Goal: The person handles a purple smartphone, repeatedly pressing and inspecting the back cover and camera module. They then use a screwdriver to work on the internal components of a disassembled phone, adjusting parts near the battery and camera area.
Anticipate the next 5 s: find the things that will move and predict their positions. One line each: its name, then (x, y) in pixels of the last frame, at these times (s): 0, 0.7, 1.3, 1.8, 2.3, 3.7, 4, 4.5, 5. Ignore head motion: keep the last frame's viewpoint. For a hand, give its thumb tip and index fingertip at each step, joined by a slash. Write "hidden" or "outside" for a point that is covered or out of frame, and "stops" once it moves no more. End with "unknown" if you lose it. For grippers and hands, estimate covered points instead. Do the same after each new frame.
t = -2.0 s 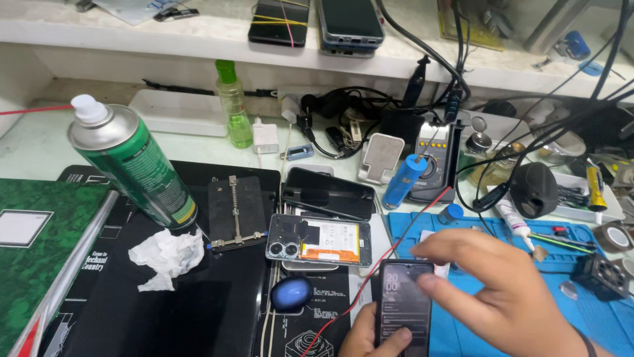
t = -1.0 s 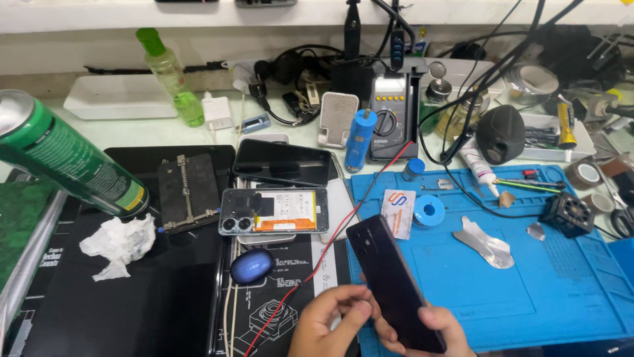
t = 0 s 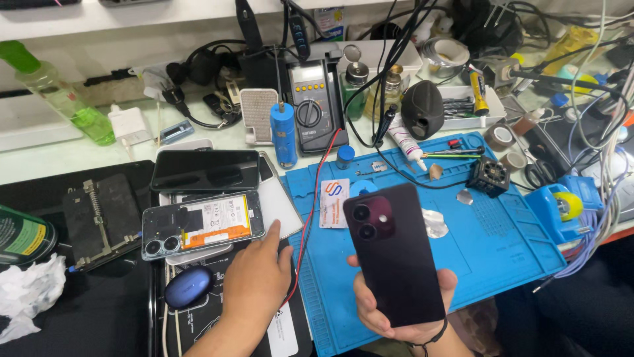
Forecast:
purple smartphone: (394, 255) (413, 258) (366, 290) (342, 288) (334, 292) (331, 289) (327, 291) (358, 283) (348, 275)
clear phone case: (279, 203) (321, 246) (336, 273) (335, 288) (332, 291) (332, 290) (328, 293) (359, 277) (351, 266)
left hand: (289, 249)/(279, 224) (330, 305)/(326, 293) (355, 324)/(343, 275) (335, 341)/(320, 275) (312, 300)/(302, 259) (311, 286)/(300, 249) (312, 292)/(295, 250) (316, 309)/(312, 283) (336, 283)/(344, 255)
right hand: (454, 266)/(349, 257) (453, 275)/(390, 230) (393, 339)/(365, 268) (339, 337)/(361, 258) (330, 334)/(358, 263) (401, 321)/(379, 319) (400, 323)/(383, 319) (426, 251)/(411, 239) (347, 280)/(340, 258)

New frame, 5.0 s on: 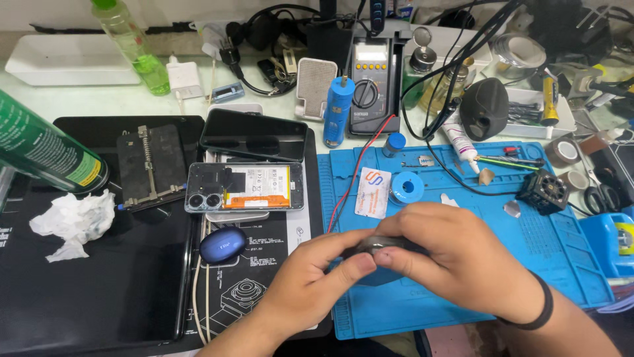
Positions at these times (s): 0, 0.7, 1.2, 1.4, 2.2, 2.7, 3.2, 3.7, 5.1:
purple smartphone: (381, 260) (383, 270) (381, 270) (375, 257) (399, 253) (385, 256) (396, 286) (424, 274) (518, 101)
clear phone case: (381, 253) (383, 268) (381, 269) (375, 252) (399, 250) (387, 251) (395, 281) (424, 274) (518, 101)
left hand: (368, 265)/(377, 240) (367, 283)/(371, 263) (368, 278)/(369, 263) (367, 262)/(366, 246) (409, 254)/(398, 242) (363, 257)/(361, 233) (351, 303)/(354, 288) (338, 295)/(347, 271) (352, 301)/(358, 293)
right hand: (381, 264)/(377, 242) (387, 282)/(383, 263) (389, 280)/(385, 264) (386, 268)/(382, 240) (417, 263)/(412, 241) (404, 271)/(420, 238) (451, 284)/(459, 261) (437, 295)/(451, 236) (320, 170)/(317, 120)

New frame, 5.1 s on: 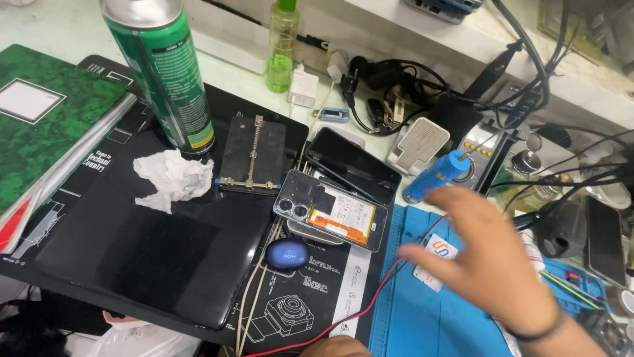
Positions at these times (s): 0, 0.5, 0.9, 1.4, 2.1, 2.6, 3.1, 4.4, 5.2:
opened phone with exposed battery: (330, 210) (303, 215) (332, 236) (423, 312) (404, 338) (432, 336) (484, 352) (485, 351) (421, 344)
gray phone back cover: hidden hidden hidden (413, 309) (396, 333) (354, 283) (328, 226) (324, 234) (324, 234)
left hand: outside outside outside outside outside/(393, 303) (337, 314)/(337, 279) (346, 269)/(303, 232) outside (410, 337)/(426, 320)
right hand: (419, 251)/(437, 203) (308, 253)/(308, 185) (341, 283)/(346, 214) (455, 348)/(396, 266) outside/(393, 297) outside/(417, 300) outside/(470, 305) outside/(457, 312) (409, 347)/(427, 313)

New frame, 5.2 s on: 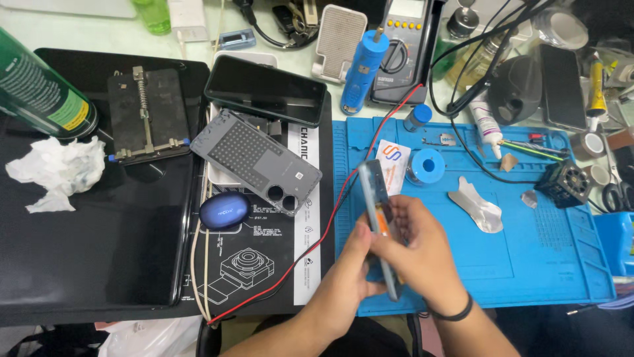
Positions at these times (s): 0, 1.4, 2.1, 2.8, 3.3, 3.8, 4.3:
opened phone with exposed battery: (381, 229) (369, 257) (377, 271) (374, 273) (369, 274) (385, 249) (371, 253)
red wire: (335, 208) (335, 208) (335, 208) (335, 208) (335, 208) (335, 208) (316, 202)
left hand: (357, 223)/(381, 207) (367, 282)/(375, 242) (367, 296)/(378, 255) (362, 299)/(374, 264) (362, 296)/(370, 261) (389, 331)/(379, 254) (277, 242)/(281, 227)
right hand: (370, 236)/(386, 203) (390, 252)/(389, 232) (406, 237)/(406, 226) (416, 232)/(412, 227) (437, 241)/(430, 202) (387, 307)/(397, 223) (404, 280)/(362, 219)

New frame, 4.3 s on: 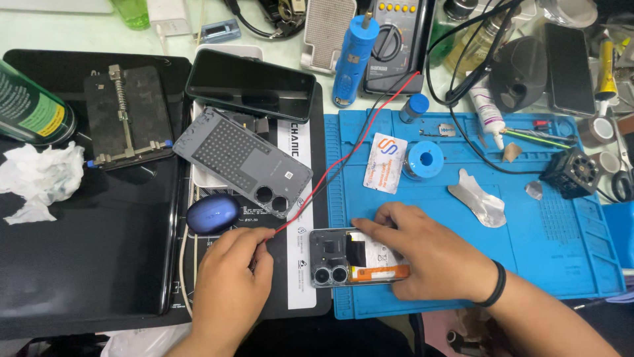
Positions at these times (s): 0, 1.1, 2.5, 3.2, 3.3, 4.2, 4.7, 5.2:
opened phone with exposed battery: (365, 257) (347, 263) stops
black precision screwdriver: (539, 140) (539, 140) (517, 226) (368, 246) (360, 237) hidden hidden hidden
red wire: (305, 205) (307, 182) stops
left hand: (265, 250)/(269, 233) (340, 288)/(322, 224) (346, 292)/(314, 214) (347, 296)/(312, 216) (346, 296)/(313, 216) (315, 308)/(284, 227) (310, 304)/(267, 232) (303, 315)/(265, 232)
right hand: (399, 285)/(354, 221) (471, 224)/(478, 215) (496, 226)/(514, 216) (394, 258)/(383, 243) (378, 253)/(371, 238) (320, 268)/(321, 257) (305, 277)/(284, 244) (300, 274)/(270, 243)

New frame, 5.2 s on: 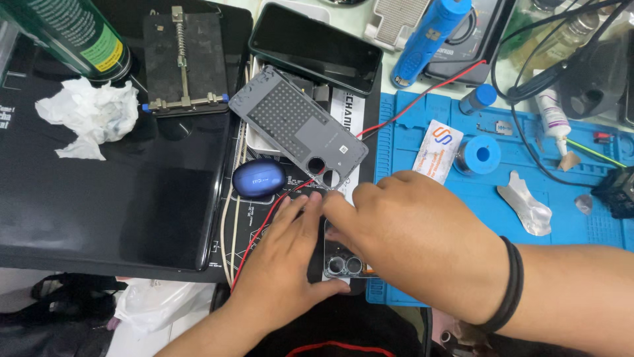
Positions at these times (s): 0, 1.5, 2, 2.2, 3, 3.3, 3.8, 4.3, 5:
black precision screwdriver: hidden (390, 219) (461, 226) (497, 214) (407, 223) (363, 217) hidden hidden hidden
left hand: (343, 291)/(319, 202) (336, 242)/(332, 177) (395, 222)/(405, 159) (408, 154)/(444, 106) (377, 288)/(337, 190) (363, 288)/(316, 192) (360, 280)/(321, 199) (357, 284)/(317, 202) (356, 285)/(310, 190)
right hand: (358, 249)/(332, 213) (405, 213)/(402, 217) (479, 223)/(470, 223) (516, 217)/(506, 217) (419, 234)/(424, 220) (374, 225)/(383, 211) (345, 231)/(335, 216) (346, 233)/(330, 217) (348, 241)/(322, 196)

